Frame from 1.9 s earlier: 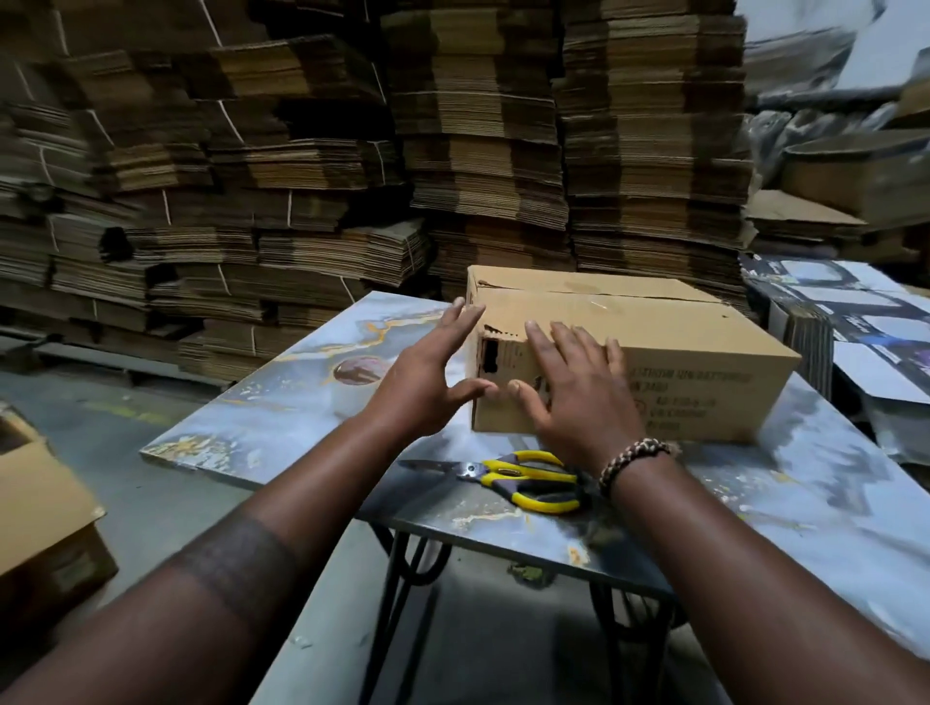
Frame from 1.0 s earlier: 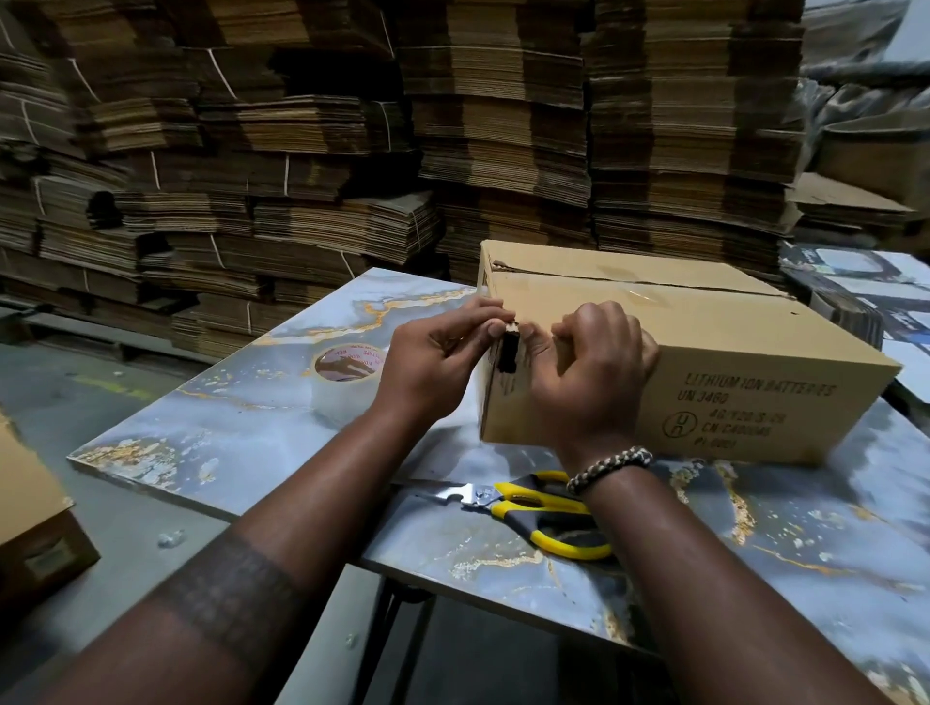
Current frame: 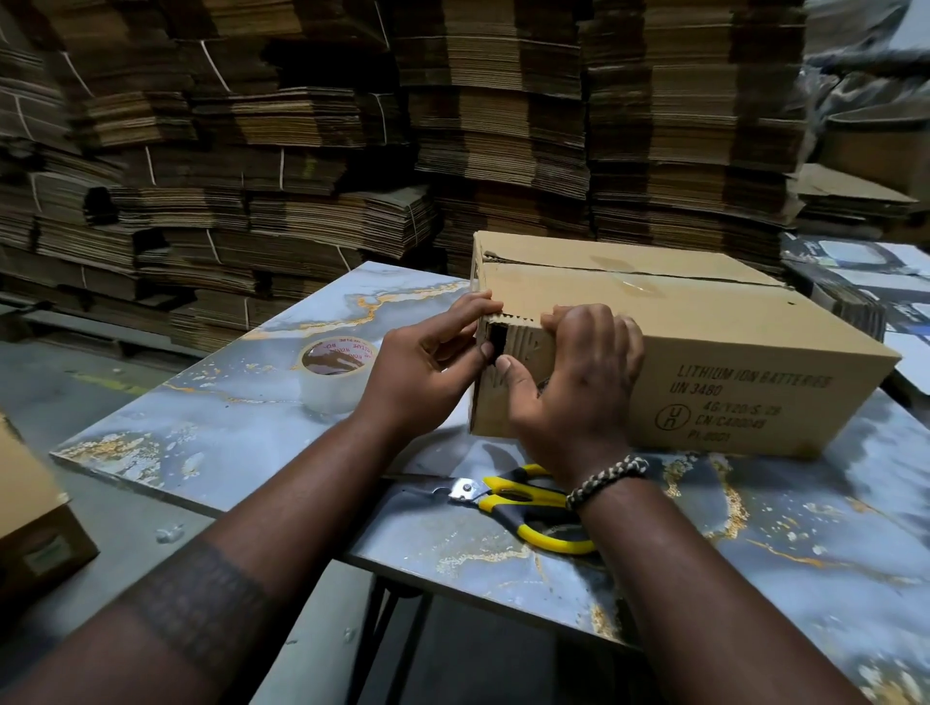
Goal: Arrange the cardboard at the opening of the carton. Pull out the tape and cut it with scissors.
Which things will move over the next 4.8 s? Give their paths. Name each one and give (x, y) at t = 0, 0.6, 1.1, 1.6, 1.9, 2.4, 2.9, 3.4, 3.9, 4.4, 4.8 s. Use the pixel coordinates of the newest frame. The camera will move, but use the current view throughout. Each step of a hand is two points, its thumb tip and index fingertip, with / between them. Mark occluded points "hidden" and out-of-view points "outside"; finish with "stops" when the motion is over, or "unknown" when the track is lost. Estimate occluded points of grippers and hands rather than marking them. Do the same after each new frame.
roll of clear tape: (337, 374) (337, 374) (337, 374) (337, 374) (337, 374) (337, 374) (337, 374) (337, 374) (348, 373) (357, 381) (355, 389)
left hand: (484, 346)/(495, 305) (471, 337)/(494, 305) (482, 327)/(493, 301) (490, 363)/(498, 307) (490, 385)/(496, 311) (481, 373)/(490, 301) (368, 343)/(372, 308) (267, 354)/(282, 333) (322, 399)/(310, 365) (312, 383)/(312, 387) (306, 386)/(297, 391)
right hand: (512, 357)/(548, 331) (508, 357)/(544, 324) (528, 316)/(547, 331) (519, 346)/(547, 328) (517, 372)/(544, 327) (537, 360)/(543, 324) (549, 355)/(540, 322) (342, 375)/(319, 347) (357, 388)/(340, 369) (366, 395)/(343, 364) (366, 366)/(348, 361)

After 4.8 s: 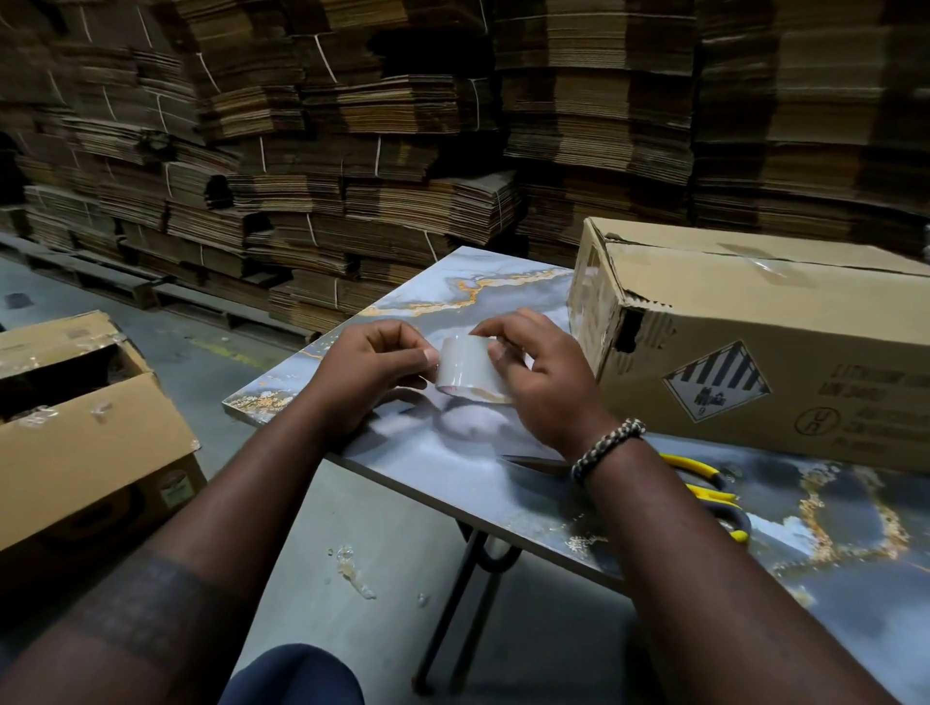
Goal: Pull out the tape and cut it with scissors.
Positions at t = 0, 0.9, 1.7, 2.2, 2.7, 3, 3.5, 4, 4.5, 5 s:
roll of clear tape: (474, 368) (479, 383) (502, 373) (515, 390) (520, 385) (526, 387) (527, 385) (566, 386) stops
yellow and grey scissors: (676, 487) (676, 487) (676, 487) (676, 487) (676, 487) (676, 487) (676, 487) (635, 496) (630, 494) (635, 457)
short strip of clear tape: hidden (439, 376) (445, 362) (449, 368) (448, 371) (450, 368) (460, 362) (473, 360) stops
left hand: (435, 362)/(430, 366) (423, 373)/(417, 373) (416, 366)/(415, 370) (417, 371)/(416, 376) (418, 373)/(429, 375) (405, 361)/(423, 370) (433, 371)/(438, 371) (448, 367)/(450, 367) (449, 364)/(450, 361) (444, 357)/(450, 359)
right hand: (496, 346)/(479, 340) (486, 345)/(479, 354) (482, 323)/(483, 340) (484, 346)/(487, 363) (513, 327)/(503, 345) (512, 334)/(503, 351) (547, 315)/(524, 311) (680, 480)/(653, 477) (622, 486)/(583, 451) (599, 448)/(585, 425)

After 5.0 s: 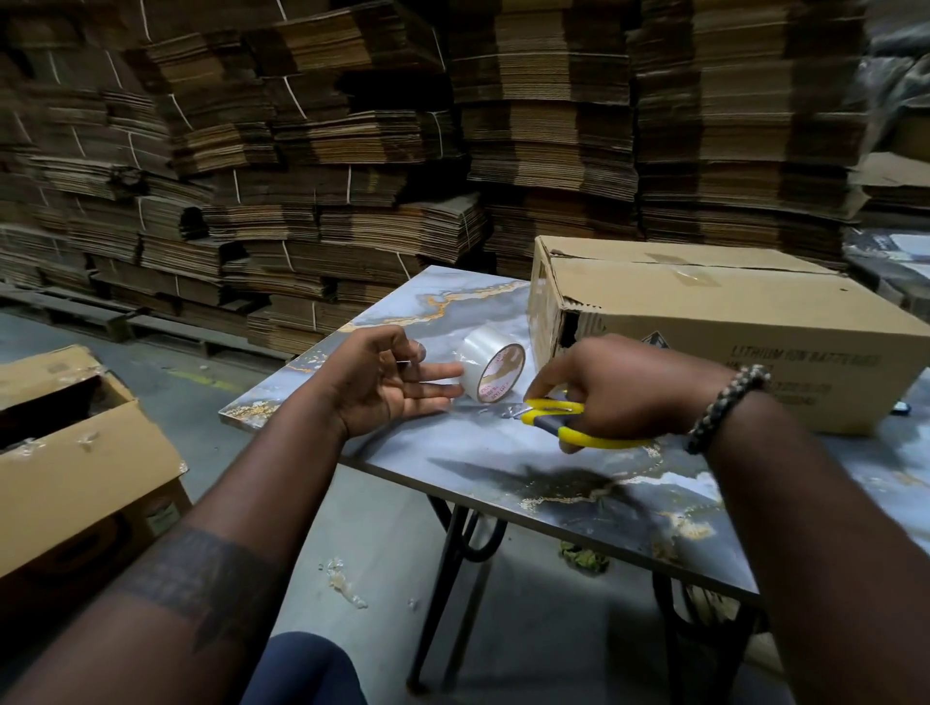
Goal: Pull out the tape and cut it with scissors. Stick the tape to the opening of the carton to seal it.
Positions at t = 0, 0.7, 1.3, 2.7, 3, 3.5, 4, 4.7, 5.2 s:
yellow and grey scissors: (557, 420) (555, 420) (548, 414) (523, 427) (513, 439) (543, 436) stops
short strip of clear tape: (432, 358) (430, 358) (440, 358) (398, 340) (384, 343) (400, 287) (547, 320) (567, 332) (568, 339)
left hand: (413, 360)/(417, 360) (418, 361)/(421, 363) (414, 363)/(419, 365) (386, 348)/(390, 343) (383, 347)/(382, 341) (387, 310)/(393, 312) (529, 334)/(529, 338) (572, 356)/(574, 356) (573, 359)/(574, 366)
right hand: (538, 422)/(529, 406) (557, 415)/(525, 447) (547, 402)/(510, 441) (510, 427)/(510, 439) (500, 437)/(512, 430) (515, 373)/(511, 370) (566, 306)/(562, 320) (565, 300)/(569, 302) (579, 304)/(571, 300)

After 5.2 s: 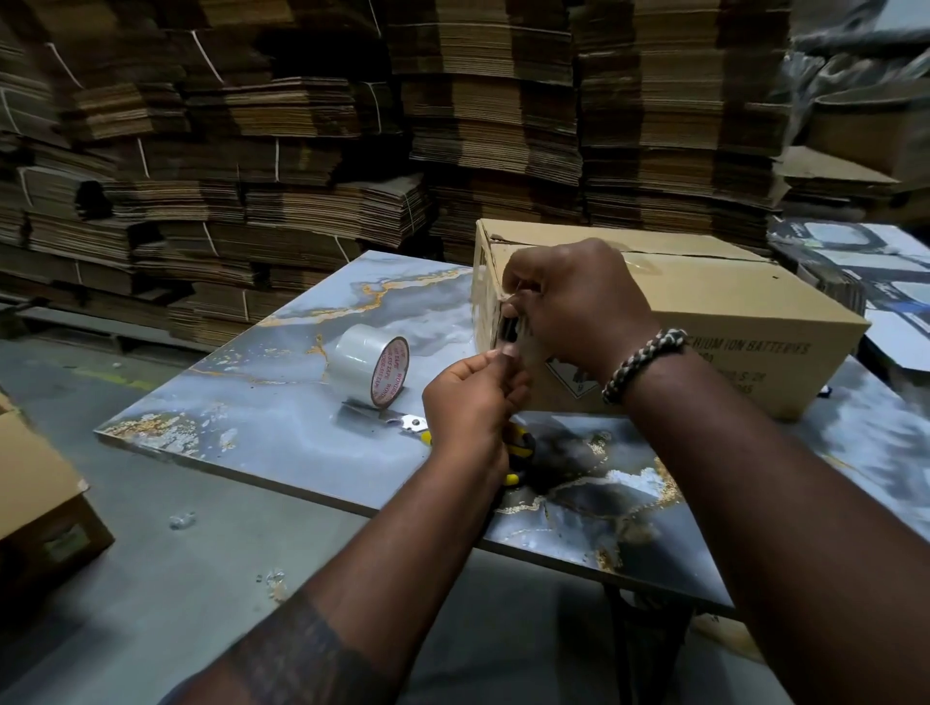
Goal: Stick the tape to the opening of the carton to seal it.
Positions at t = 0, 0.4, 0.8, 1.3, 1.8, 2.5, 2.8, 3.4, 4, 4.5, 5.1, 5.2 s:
short strip of clear tape: (509, 333) (507, 334) (507, 333) (504, 330) (492, 308) (510, 299) (507, 313) (512, 315) (517, 314) (514, 317) stops
left hand: (515, 353)/(516, 361) (514, 355)/(516, 363) (514, 352)/(524, 371) (494, 356)/(493, 362) (463, 315)/(469, 312) (461, 285)/(495, 304) (493, 295)/(503, 310) (496, 293)/(495, 310) (469, 335)/(499, 289) (483, 372)/(502, 316) (476, 299)/(514, 313) (487, 293)/(515, 309)
right hand: (519, 294)/(511, 289) (515, 298)/(512, 300) (510, 300)/(515, 300) (507, 289)/(514, 284) (500, 291)/(535, 289) (529, 263)/(538, 279) (520, 294)/(538, 298) (536, 299)/(538, 301) (535, 299)/(539, 301) (537, 299)/(544, 307) (517, 364)/(542, 307) (502, 346)/(544, 307)

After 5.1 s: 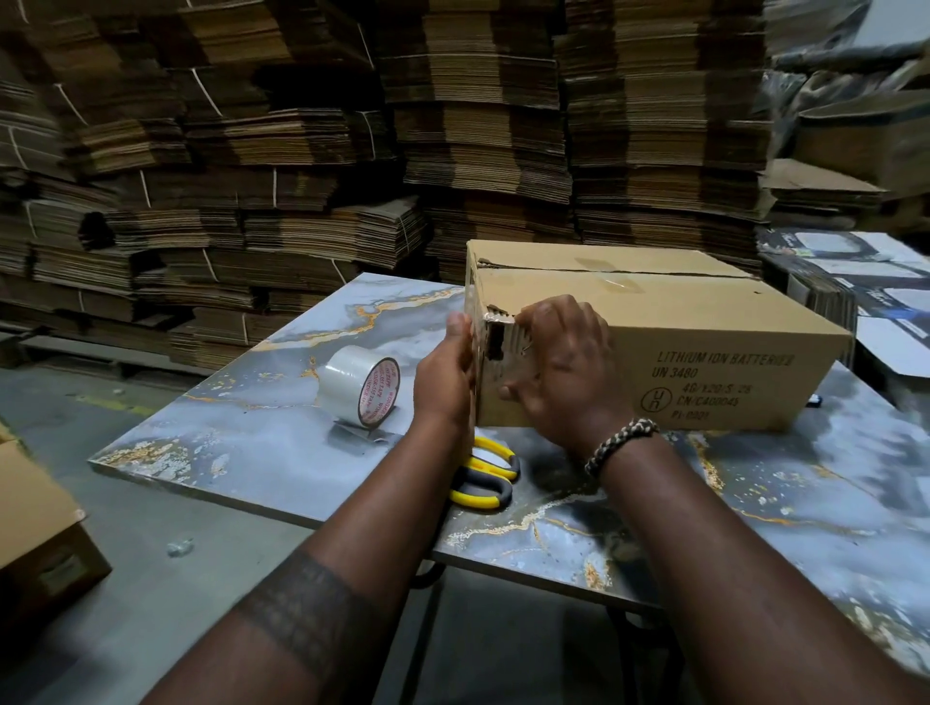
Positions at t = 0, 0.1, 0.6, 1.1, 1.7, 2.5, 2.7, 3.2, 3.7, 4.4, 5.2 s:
left hand: (463, 319)/(499, 332) (472, 313)/(502, 328) (448, 332)/(448, 311) (491, 367)/(484, 304) (504, 387)/(460, 326) (469, 373)/(476, 333) (469, 325)/(473, 316) (482, 326)/(480, 309) (476, 327)/(479, 315) (488, 336)/(496, 314) (473, 342)/(477, 323)
right hand: (504, 382)/(526, 326) (489, 366)/(528, 326) (526, 360)/(528, 328) (528, 359)/(527, 329) (517, 334)/(529, 330) (529, 365)/(529, 330) (515, 341)/(530, 334) (507, 362)/(529, 330) (518, 365)/(525, 329) (528, 327)/(528, 330) (520, 334)/(523, 325)

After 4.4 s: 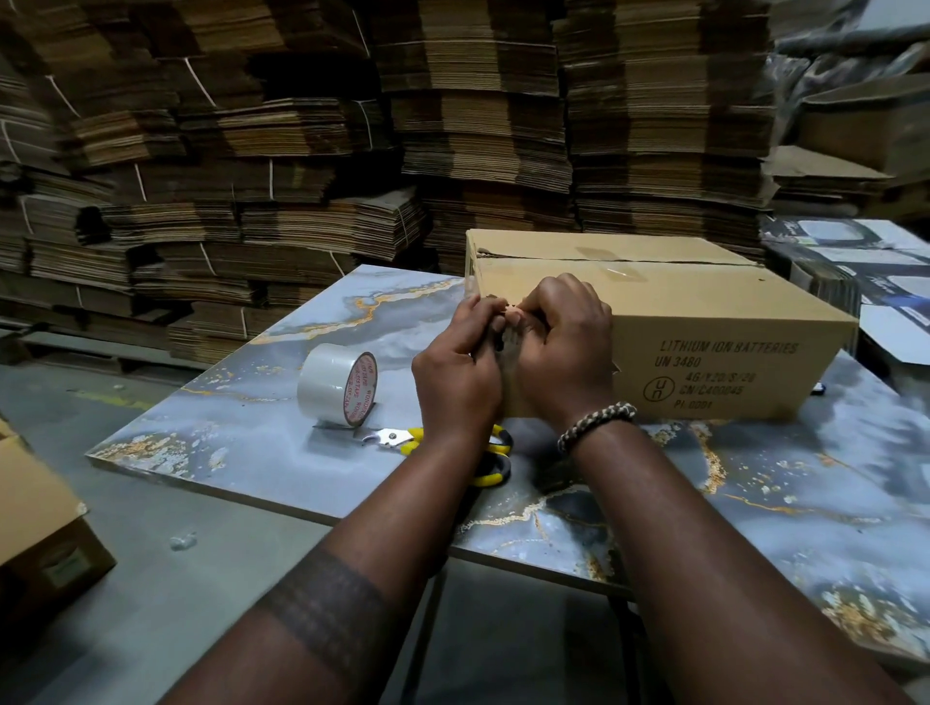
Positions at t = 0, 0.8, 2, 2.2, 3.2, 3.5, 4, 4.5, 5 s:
left hand: (488, 326)/(495, 303) (472, 332)/(476, 313) (467, 341)/(480, 320) (466, 340)/(481, 319) (478, 347)/(486, 296) (476, 372)/(488, 297) (477, 348)/(490, 302) (488, 320)/(492, 306) (489, 377)/(490, 304)
right hand: (528, 316)/(528, 319) (520, 324)/(523, 314) (523, 330)/(523, 319) (528, 367)/(523, 320) (535, 339)/(521, 313) (517, 354)/(521, 314) (523, 320)/(522, 318) (526, 315)/(524, 314) (522, 356)/(523, 315)

